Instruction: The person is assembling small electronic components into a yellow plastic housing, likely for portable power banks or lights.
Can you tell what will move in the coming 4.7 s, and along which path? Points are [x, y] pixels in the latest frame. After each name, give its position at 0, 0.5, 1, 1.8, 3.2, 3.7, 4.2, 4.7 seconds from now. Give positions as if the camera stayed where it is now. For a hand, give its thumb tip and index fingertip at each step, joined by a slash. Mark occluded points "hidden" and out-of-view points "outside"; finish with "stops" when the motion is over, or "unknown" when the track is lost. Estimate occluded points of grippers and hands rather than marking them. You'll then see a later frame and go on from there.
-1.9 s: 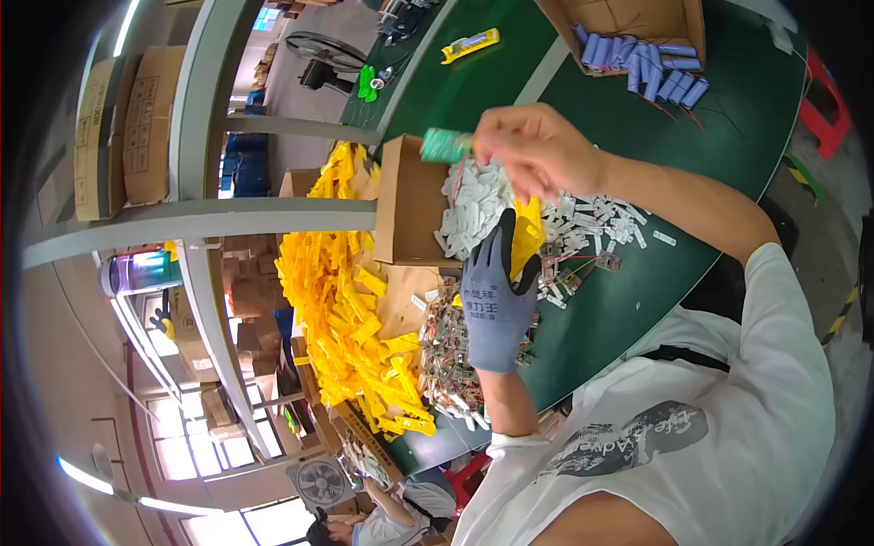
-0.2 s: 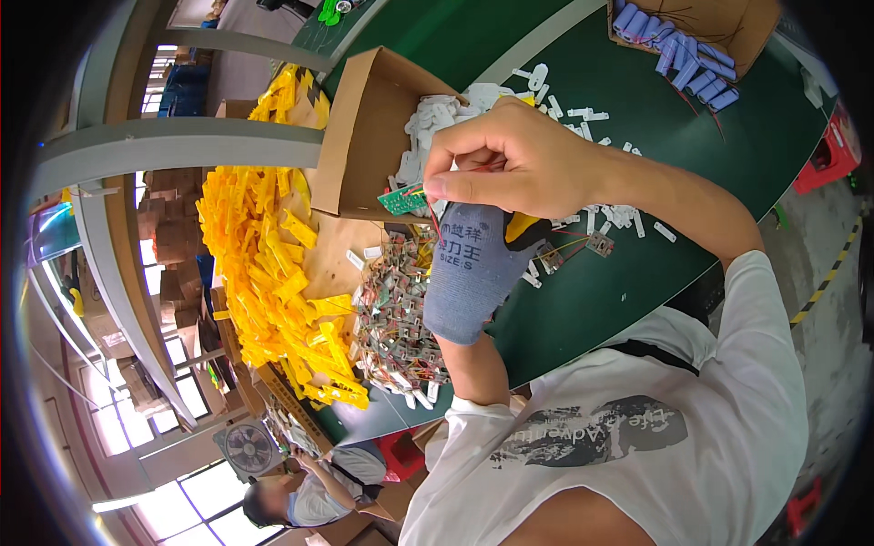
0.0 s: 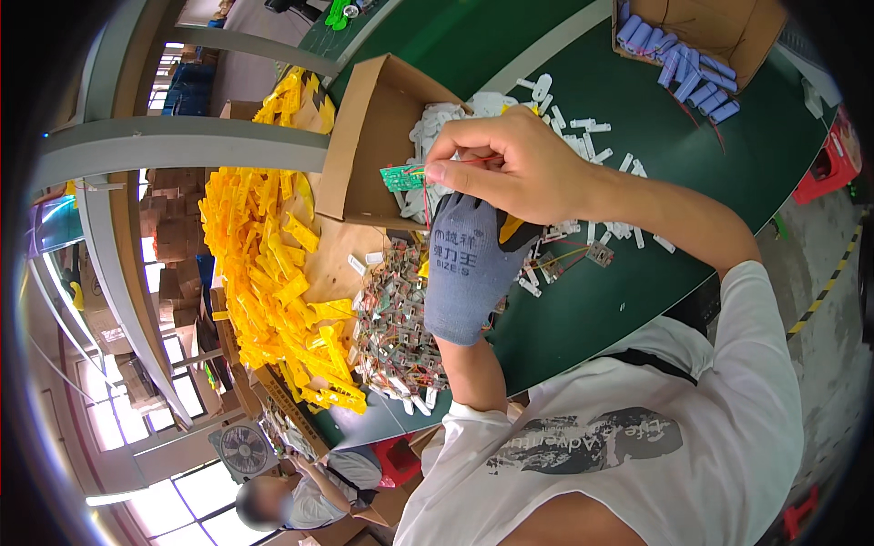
yellow plastic housing: [511, 222] [474, 199] [484, 209] [352, 213] [446, 184] [373, 236] [355, 244] [358, 247]
yellow housing with battery and silver reflector: hidden hidden hidden hidden [421, 20] [485, 8] [537, 23] [568, 53]
left hand: [534, 224]/[514, 192] [491, 205]/[457, 172] [489, 211]/[449, 183] [387, 235]/[352, 185] [469, 174]/[433, 147] [383, 219]/[378, 185] [356, 232]/[355, 192] [348, 234]/[354, 184]
right hand: [440, 185]/[441, 180] [433, 148]/[444, 96] [441, 165]/[445, 191] [447, 206]/[415, 165] [505, 175]/[471, 146] [492, 23]/outside [554, 39]/[571, 23] [544, 178]/[500, 110]

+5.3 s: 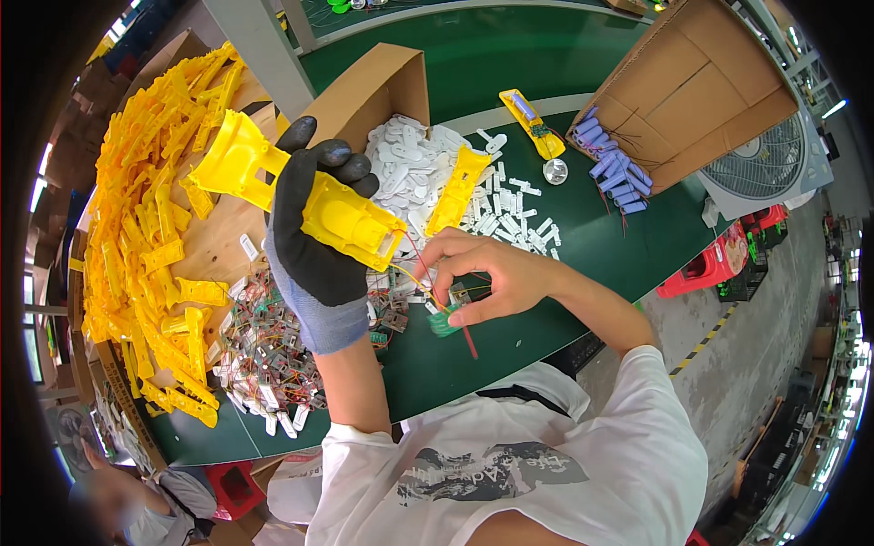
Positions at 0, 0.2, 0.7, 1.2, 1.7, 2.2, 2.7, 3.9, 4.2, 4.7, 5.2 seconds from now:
yellow plastic housing: [300, 195] [293, 196] [291, 186] [463, 197] [471, 205] [484, 209] [491, 204] [498, 188] [511, 225] [517, 307] [497, 330]
green circuit board with wires: [447, 322] [469, 294] [514, 218] [500, 167] [491, 171] [495, 171] [503, 171] [504, 167] [490, 204] hidden hidden
left hand: [292, 167]/[304, 126] [277, 167]/[296, 124] [285, 154]/[286, 122] [434, 146]/[471, 156] [462, 168]/[470, 161] [476, 171]/[482, 154] [483, 172]/[484, 150] [496, 182]/[495, 142] [473, 231]/[449, 186] [500, 326]/[512, 304] [480, 349]/[482, 337]
right hand: [456, 319]/[446, 304] [467, 315]/[450, 291] [517, 244]/[503, 202] [518, 158]/[504, 146] [506, 161]/[498, 150] [507, 159]/[499, 152] [526, 172]/[509, 151] [532, 199]/[525, 179] [522, 275]/[545, 217] [525, 328]/[520, 289] [539, 331]/[533, 299]

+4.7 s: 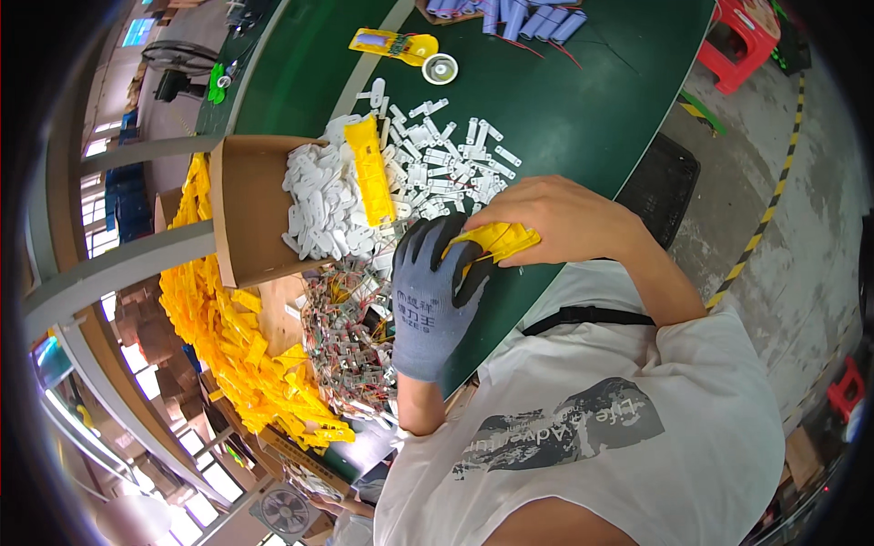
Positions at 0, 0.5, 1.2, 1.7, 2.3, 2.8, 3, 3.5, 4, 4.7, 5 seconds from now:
yellow plastic housing: [485, 243] [502, 263] [511, 260] [511, 256] [505, 252] [506, 250] [502, 243] [501, 248] [497, 258] [431, 271] [413, 301]
green circuit board with wires: hidden hidden hidden hidden hidden hidden hidden hidden hidden [425, 268] [398, 296]
small white plastic clip: hidden hidden [532, 189] [541, 216] [542, 223] [539, 223] hidden hidden hidden hidden hidden
purple battery cell: hidden hidden hidden hidden hidden [556, 107] [516, 249] [515, 249] [516, 242] [470, 274] [441, 317]
left hand: [481, 271]/[472, 246] [498, 289]/[485, 281] [505, 288]/[491, 274] [505, 284]/[494, 270] [499, 277]/[487, 264] [500, 271]/[488, 258] [501, 271]/[489, 253] [504, 275]/[489, 259] [509, 281]/[481, 246] [460, 296]/[403, 281] [402, 289]/[374, 282]
right hand: [508, 259]/[476, 222] [537, 247]/[506, 219] [545, 193]/[545, 185] [567, 234]/[547, 229] [565, 130]/[545, 121] [564, 116]/[536, 104] [531, 247]/[506, 238] [526, 253]/[509, 244] [527, 248]/[508, 241] [471, 288]/[444, 251] [434, 249]/[435, 230]

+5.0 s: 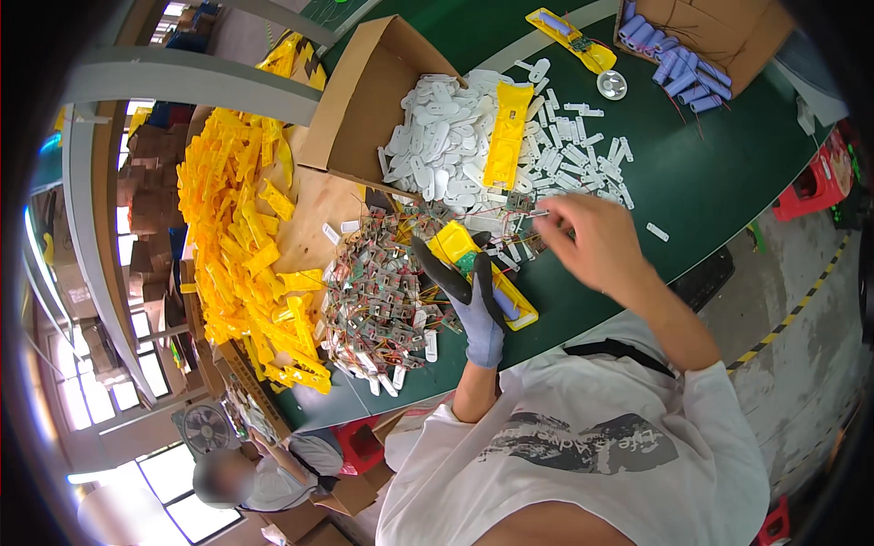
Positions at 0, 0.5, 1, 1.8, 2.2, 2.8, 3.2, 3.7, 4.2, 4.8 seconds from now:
yellow plastic housing: [481, 274] [519, 273] [523, 277] [521, 276] [521, 278] [523, 278] [558, 196] outside outside outside
purple battery cell: [503, 302] [530, 298] [532, 303] [535, 301] [535, 302] [539, 307] [569, 236] outside outside outside
white plastic switch piece: hidden [548, 171] [541, 265] [526, 262] [526, 261] [527, 262] hidden hidden hidden hidden
left hand: [479, 258]/[446, 240] [502, 250]/[495, 232] [514, 258]/[511, 245] [506, 261]/[499, 246] [510, 263]/[503, 246] [511, 266]/[507, 245] [524, 168]/[523, 159] outside outside [525, 44]/[552, 19]
right hand: [538, 234]/[543, 217] [553, 179]/[558, 173] [535, 267]/[543, 270] [526, 285]/[522, 249] [532, 282]/[523, 247] [534, 279]/[526, 248] [580, 206]/[562, 168] [635, 206]/[637, 182] [625, 217]/[628, 203] [617, 205]/[618, 201]

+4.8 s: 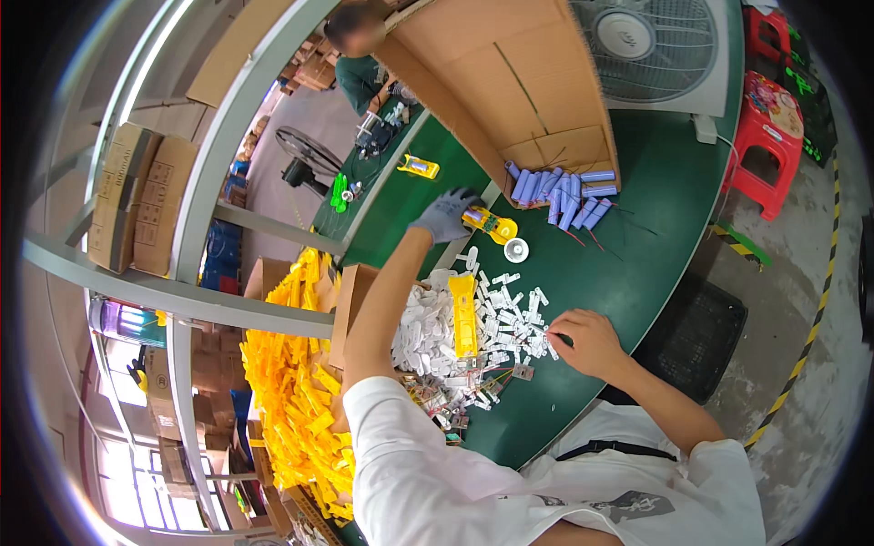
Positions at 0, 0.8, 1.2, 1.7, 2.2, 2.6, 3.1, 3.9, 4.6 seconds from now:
yellow housing with battery and silver reflector: [485, 222] [485, 424] [480, 420] [502, 390] [522, 392] [515, 393] [518, 393] [508, 397] [415, 170]
white plastic switch piece: hidden hidden [481, 251] [515, 265] [545, 385] [537, 371] [532, 380] [526, 387] hidden
left hand: [466, 230]/[478, 198] [505, 436]/[492, 409] [502, 411]/[487, 383] [518, 378]/[515, 367] [529, 382]/[524, 369] [523, 384]/[520, 374] [527, 386]/[523, 377] [525, 392]/[517, 384] [401, 158]/[379, 164]
right hand: [552, 339]/[555, 335] [551, 315]/[551, 308] [485, 250]/[477, 245] [509, 284]/[509, 278] [545, 375]/[545, 375] [536, 389]/[535, 375] [538, 393]/[524, 369] [538, 400]/[518, 380] [547, 394]/[539, 391]

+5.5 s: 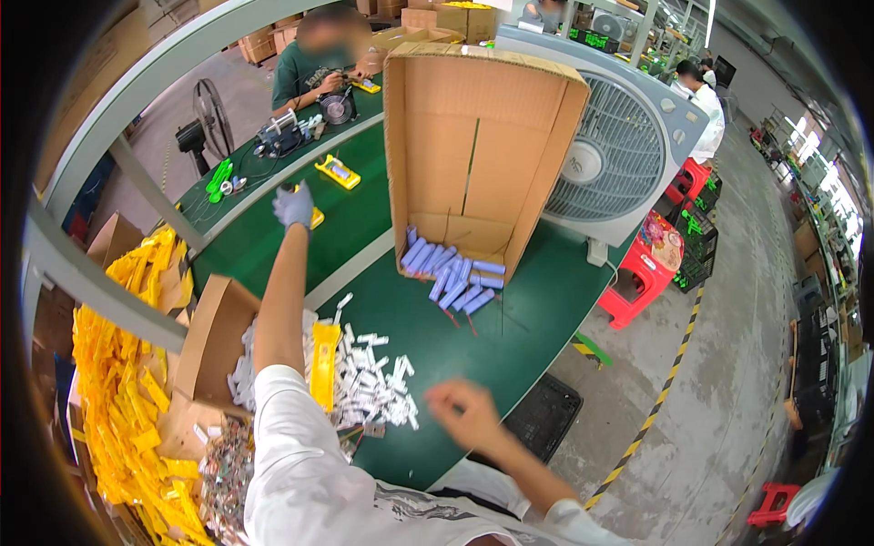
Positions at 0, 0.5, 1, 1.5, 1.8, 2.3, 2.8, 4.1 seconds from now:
purple battery cell: hidden hidden hidden [433, 334] [416, 364] [395, 428] [390, 428] [388, 429]
yellow plastic housing: [324, 366] [324, 366] [324, 366] [324, 366] [324, 350] [303, 362] [277, 389] [336, 431]
green circuit board with wires: hidden hidden [374, 430] [374, 430] [374, 430] [374, 430] [374, 430] [412, 417]
left hand: [302, 182]/[286, 190] [394, 387]/[397, 367] [232, 451]/[232, 433] [318, 407]/[304, 387] [342, 385]/[312, 362] [289, 409]/[297, 380] [277, 438]/[284, 405] [351, 468]/[363, 419]
right hand: [433, 404]/[430, 398] [465, 330]/[469, 312] [465, 317]/[459, 311] [451, 338]/[437, 325] [413, 383]/[396, 377] [406, 449]/[394, 445] [391, 440]/[387, 432] [431, 393]/[390, 397]

